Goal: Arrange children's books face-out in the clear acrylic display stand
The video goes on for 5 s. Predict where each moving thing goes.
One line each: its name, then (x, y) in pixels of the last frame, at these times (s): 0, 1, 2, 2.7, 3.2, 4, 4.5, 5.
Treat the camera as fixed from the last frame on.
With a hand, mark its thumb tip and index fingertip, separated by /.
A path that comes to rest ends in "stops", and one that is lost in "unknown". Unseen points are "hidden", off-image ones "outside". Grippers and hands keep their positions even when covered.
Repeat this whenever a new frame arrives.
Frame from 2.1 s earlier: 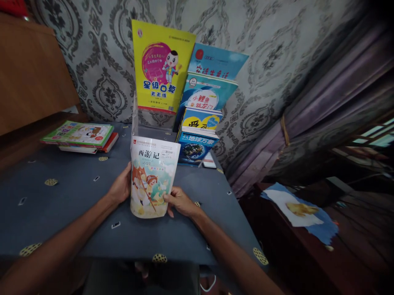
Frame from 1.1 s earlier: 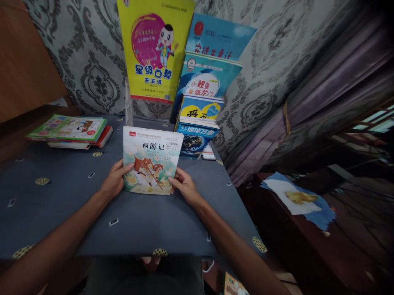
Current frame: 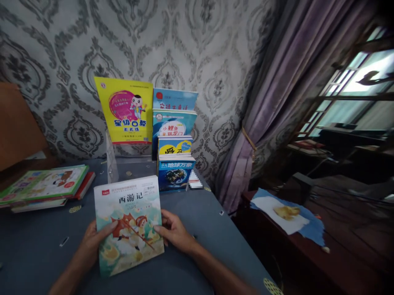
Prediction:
white Journey to the West (西游记) book: (130, 227) (131, 228) (128, 224) (122, 218) (123, 223) (118, 223) (112, 221) (115, 169)
left hand: (120, 220)/(121, 207) (120, 222)/(122, 217) (116, 223)/(120, 211) (108, 216)/(110, 206) (98, 225)/(97, 216) (94, 224)/(95, 215) (86, 220)/(88, 206) (87, 171)/(89, 159)
right hand: (153, 229)/(147, 218) (154, 229)/(147, 218) (153, 228)/(146, 219) (147, 216)/(143, 203) (149, 215)/(145, 207) (148, 213)/(146, 210) (141, 211)/(140, 206) (141, 163)/(137, 154)

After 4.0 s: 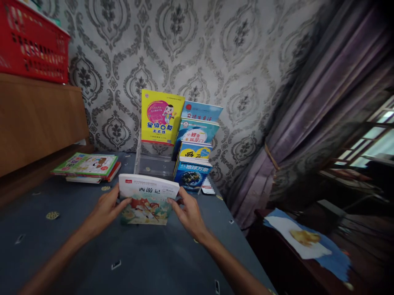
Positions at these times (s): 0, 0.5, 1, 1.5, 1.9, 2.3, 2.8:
white Journey to the West (西游记) book: (147, 201) (143, 198) (149, 160) (157, 129) (154, 151) (154, 166) (156, 168)
left hand: (131, 197)/(129, 192) (126, 192)/(126, 184) (131, 157)/(131, 149) (139, 130)/(136, 121) (139, 148)/(139, 138) (140, 162)/(141, 153) (142, 162)/(141, 156)
right hand: (170, 199)/(168, 197) (165, 196)/(165, 192) (169, 159)/(167, 151) (176, 131)/(177, 123) (173, 152)/(174, 148) (171, 167)/(172, 164) (172, 171)/(170, 168)

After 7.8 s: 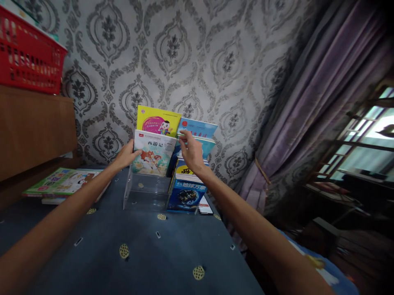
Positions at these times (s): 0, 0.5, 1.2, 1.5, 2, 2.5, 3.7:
right hand: (181, 142)/(177, 133) (168, 165)/(162, 157) (164, 170)/(159, 160) (164, 171)/(160, 161) (164, 171)/(159, 163) (163, 172)/(158, 166) (164, 173)/(158, 168)

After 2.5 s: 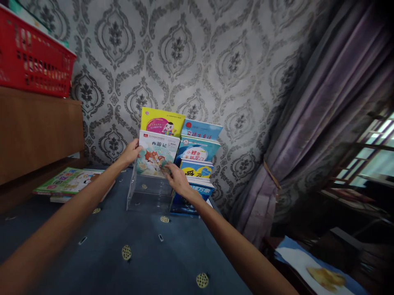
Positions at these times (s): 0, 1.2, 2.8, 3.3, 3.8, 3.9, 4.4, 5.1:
green-bordered picture puzzle book: (71, 181) (71, 181) (75, 182) (75, 182) (78, 185) (79, 186) (81, 193) (80, 208)
left hand: (143, 149)/(145, 143) (142, 150)/(145, 145) (94, 196)/(93, 182) (99, 196)/(96, 182) (93, 200)/(93, 189) (92, 201)/(92, 190) (81, 213)/(91, 201) (56, 232)/(47, 216)

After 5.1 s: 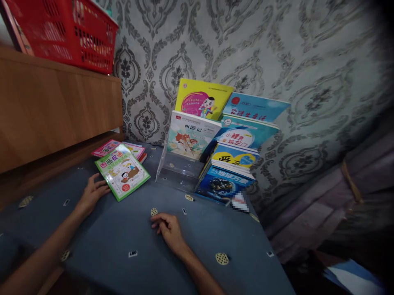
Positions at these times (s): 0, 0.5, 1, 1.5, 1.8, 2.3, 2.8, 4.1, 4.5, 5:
green-bordered picture puzzle book: (122, 171) (120, 182) (125, 206) (140, 231) (166, 241) (181, 245) (182, 240) (186, 236) (184, 243) (186, 244)
left hand: (107, 185)/(101, 173) (111, 186)/(106, 182) (116, 202)/(112, 189) (131, 220)/(130, 197) (154, 227)/(155, 204) (162, 209)/(164, 204) (162, 204)/(172, 201) (186, 215)/(195, 213) (189, 220)/(195, 217) (189, 221)/(194, 216)
right hand: (157, 222)/(149, 220) (159, 222)/(150, 219) (157, 220)/(148, 216) (151, 226)/(145, 221) (156, 221)/(150, 216) (169, 215)/(162, 205) (169, 215)/(171, 200) (203, 220)/(195, 199) (202, 217)/(194, 198) (206, 214)/(199, 202)

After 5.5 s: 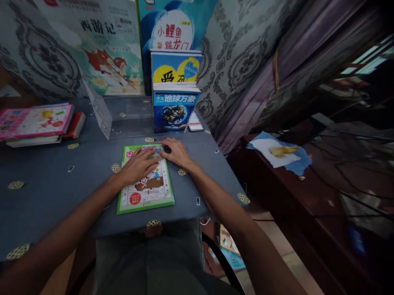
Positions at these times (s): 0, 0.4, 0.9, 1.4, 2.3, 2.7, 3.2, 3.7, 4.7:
green-bordered picture puzzle book: (145, 178) (146, 176) (146, 165) stops
left hand: (156, 165)/(162, 159) (162, 210)/(172, 197) (161, 191)/(172, 185) (145, 165)/(153, 161) (131, 154)/(136, 147) (131, 153)/(136, 147) (131, 154)/(135, 147) (130, 153)/(135, 147) (163, 192)/(175, 188)
right hand: (160, 151)/(157, 144) (160, 151)/(156, 145) (162, 149)/(156, 145) (160, 150)/(155, 148) (139, 203)/(128, 195) (158, 195)/(148, 183) (143, 150)/(138, 144) (159, 145)/(155, 139) (155, 149)/(154, 142)

